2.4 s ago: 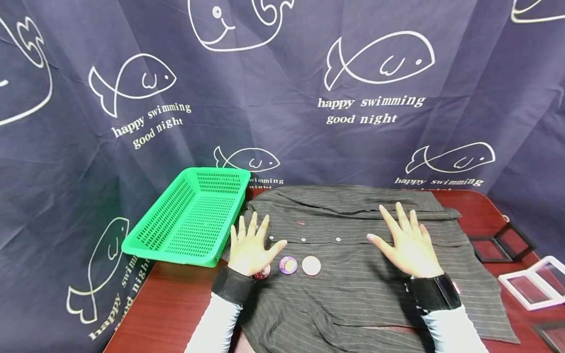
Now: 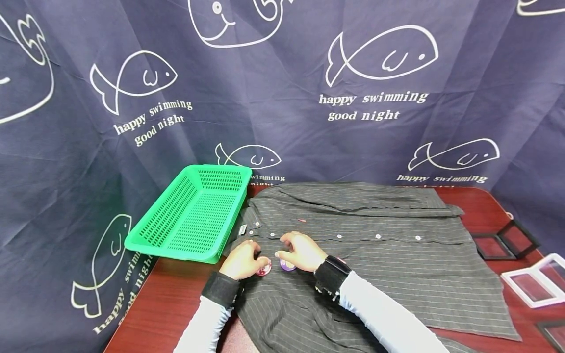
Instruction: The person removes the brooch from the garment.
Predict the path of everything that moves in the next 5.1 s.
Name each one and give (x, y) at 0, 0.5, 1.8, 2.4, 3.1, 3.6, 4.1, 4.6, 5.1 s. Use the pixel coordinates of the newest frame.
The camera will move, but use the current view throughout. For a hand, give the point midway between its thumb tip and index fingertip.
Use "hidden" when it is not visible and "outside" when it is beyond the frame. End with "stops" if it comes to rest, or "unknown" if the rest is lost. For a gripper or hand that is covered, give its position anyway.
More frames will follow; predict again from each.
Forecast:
right hand: (284, 248) (279, 257) (276, 266) (276, 266) (273, 261) stops

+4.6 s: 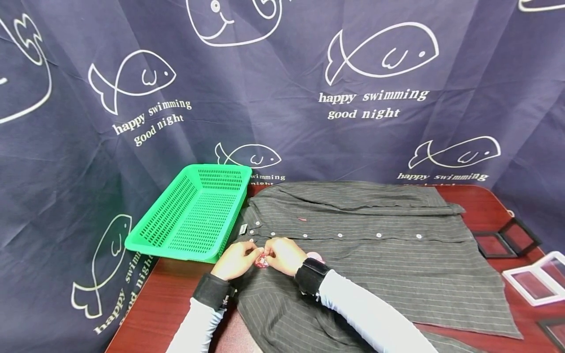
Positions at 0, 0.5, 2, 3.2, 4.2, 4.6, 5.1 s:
red round pin badge: (262, 261) (262, 262) (265, 267) (266, 273) (266, 272) (265, 274) hidden
left hand: (265, 254) (267, 260) (269, 269) (270, 272) stops
right hand: (273, 259) (273, 262) (273, 272) (275, 272) (271, 277) stops

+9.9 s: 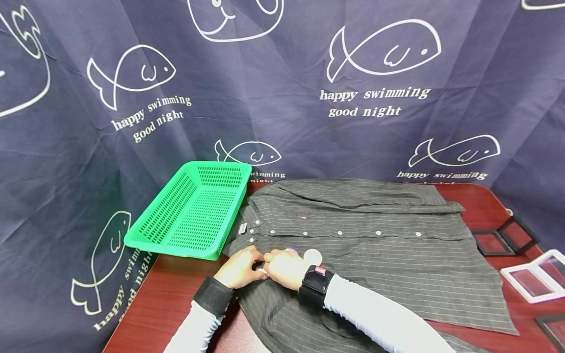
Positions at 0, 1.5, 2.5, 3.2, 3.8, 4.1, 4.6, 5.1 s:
red round pin badge: (262, 271) (261, 261) (263, 260) (263, 259) (263, 260) (262, 262) (264, 266) (266, 267)
left hand: (271, 270) (261, 265) (262, 262) (266, 259) (266, 264) stops
right hand: (274, 273) (275, 265) (274, 261) (274, 259) (274, 259) (274, 261) (276, 263) (277, 265)

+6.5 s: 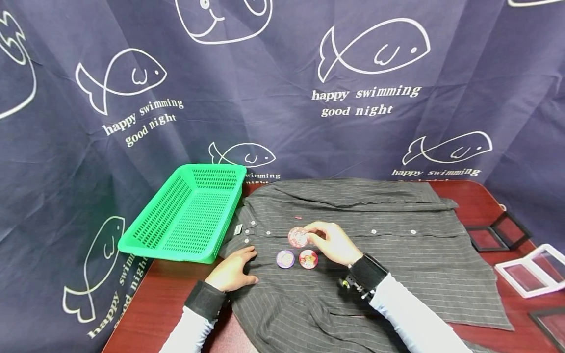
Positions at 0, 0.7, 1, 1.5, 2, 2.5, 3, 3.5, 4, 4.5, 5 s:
red round pin badge: (298, 237) (325, 224) (332, 222) (334, 221) (333, 220) (332, 221) (328, 224) (323, 228) (320, 229) stops
left hand: (261, 268) (261, 267) (263, 265) (275, 248) (297, 237) (316, 234) (320, 228) (320, 232) (318, 231) stops
right hand: (310, 236) (338, 225) (344, 223) (346, 223) (347, 222) (346, 224) (341, 228) (337, 232) (335, 234) (333, 235) (338, 230)

